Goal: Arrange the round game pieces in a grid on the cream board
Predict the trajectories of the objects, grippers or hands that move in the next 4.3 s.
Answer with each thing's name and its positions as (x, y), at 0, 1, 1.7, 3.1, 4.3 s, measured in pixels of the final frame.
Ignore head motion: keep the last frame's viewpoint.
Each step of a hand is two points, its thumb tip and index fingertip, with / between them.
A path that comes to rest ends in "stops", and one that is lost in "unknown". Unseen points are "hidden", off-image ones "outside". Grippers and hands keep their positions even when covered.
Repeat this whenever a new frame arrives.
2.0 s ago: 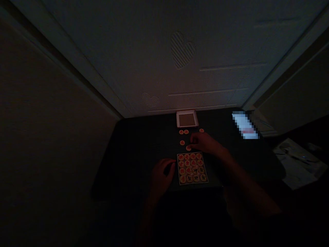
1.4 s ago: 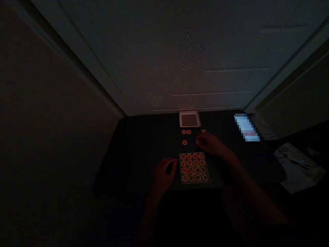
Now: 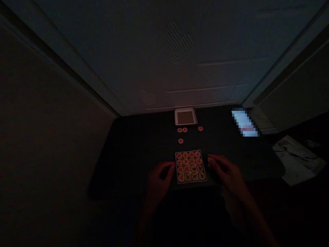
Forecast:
round wooden piece with red character: (209, 159) (195, 174) (196, 175) (195, 169) (193, 168)
left hand: (173, 166)/(174, 164) (195, 176)/(195, 171) (194, 176)/(196, 171) (174, 167)/(176, 165) (174, 167)/(175, 165)
right hand: (212, 162)/(208, 157) (198, 181)/(194, 172) (199, 182)/(195, 172) (198, 169)/(199, 171) (210, 160)/(208, 157)

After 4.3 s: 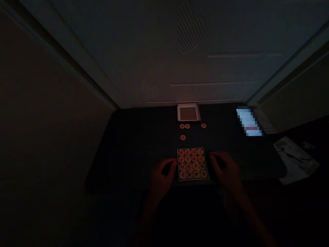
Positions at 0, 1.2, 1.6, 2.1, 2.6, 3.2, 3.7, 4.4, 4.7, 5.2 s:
round wooden piece with red character: (182, 126) (185, 129) (184, 130) (185, 132) stops
round wooden piece with red character: (187, 126) (188, 125) (189, 128) (191, 130) (192, 131) (191, 132) stops
round wooden piece with red character: (204, 126) hidden hidden (197, 130) (197, 132) stops
left hand: (175, 163)/(176, 162) (185, 141)/(185, 131) (183, 138)/(184, 131) (183, 137)/(183, 129) (184, 138)/(186, 131) (183, 138)/(186, 130) (183, 136)/(185, 128) (185, 135)/(186, 129) (186, 136)/(186, 129) (181, 136)/(183, 129)
right hand: (212, 158)/(210, 155) (192, 133)/(188, 127) (192, 136)/(188, 130) (194, 135)/(192, 130) (193, 137)/(191, 130) (193, 138)/(191, 131) (194, 137)/(190, 130) (193, 135)/(191, 131) (192, 137)/(192, 133) (198, 139)/(193, 131)

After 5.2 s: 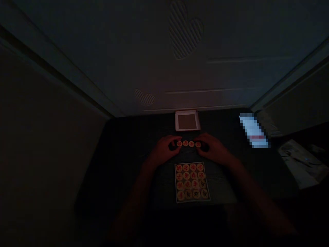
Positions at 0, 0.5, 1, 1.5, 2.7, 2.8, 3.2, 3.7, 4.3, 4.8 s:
right hand: (199, 150)/(193, 142) (195, 149)/(191, 142) (192, 149)/(190, 144) (193, 148)/(191, 143) (192, 149)/(193, 145) (192, 149)/(193, 145) (196, 151)/(193, 144) (196, 150)/(192, 144) (193, 150)/(191, 144) (193, 150)/(190, 143)

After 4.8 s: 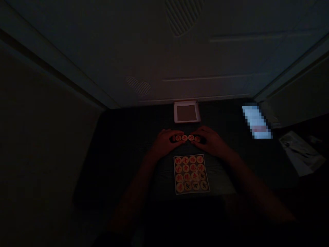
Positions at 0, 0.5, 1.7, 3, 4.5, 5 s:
round wooden piece with red character: (197, 139) (199, 139) (214, 169) (204, 175) stops
right hand: (193, 142)/(190, 135) (202, 144)/(198, 141) (213, 174)/(211, 167) (209, 179)/(206, 175) (203, 180)/(203, 176) (203, 181)/(203, 178)

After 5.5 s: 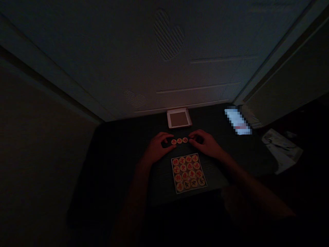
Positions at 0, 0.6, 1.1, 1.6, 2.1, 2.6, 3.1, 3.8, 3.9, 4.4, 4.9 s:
round wooden piece with red character: (174, 141) (174, 142) (171, 139) (183, 134) (187, 133) (192, 133) (211, 167) (189, 184) (188, 183) stops
left hand: (175, 146)/(175, 138) (175, 146)/(175, 141) (173, 141)/(172, 138) (183, 136)/(184, 132) (180, 139)/(180, 136) (175, 137)/(176, 134) (179, 179)/(173, 163) (178, 182)/(181, 175) (179, 184)/(182, 177) (185, 189)/(187, 181) (184, 187)/(190, 184)
right hand: (190, 141)/(189, 138) (180, 146)/(177, 140) (180, 144)/(178, 139) (185, 137)/(186, 134) (187, 134)/(184, 132) (191, 133)/(190, 131) (213, 169)/(212, 165) (191, 185)/(190, 185) (190, 185)/(189, 184) (189, 185)/(187, 187) (208, 166)/(206, 165)

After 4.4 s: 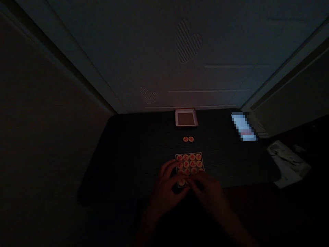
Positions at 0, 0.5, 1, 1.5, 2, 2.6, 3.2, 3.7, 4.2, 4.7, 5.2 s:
left hand: (185, 185)/(188, 178) (185, 183)/(191, 180) (183, 182)/(190, 179) (185, 181)/(189, 180) (180, 156)/(183, 152) (186, 142)/(185, 139) (184, 138)/(183, 137) (188, 140)/(189, 137) stops
right hand: (190, 181)/(188, 183) (210, 166)/(208, 165) (211, 160)/(209, 160) (211, 161)/(209, 160) (207, 149)/(205, 149) (194, 133)/(192, 134) (192, 140)/(189, 138) (192, 142)/(190, 136) stops

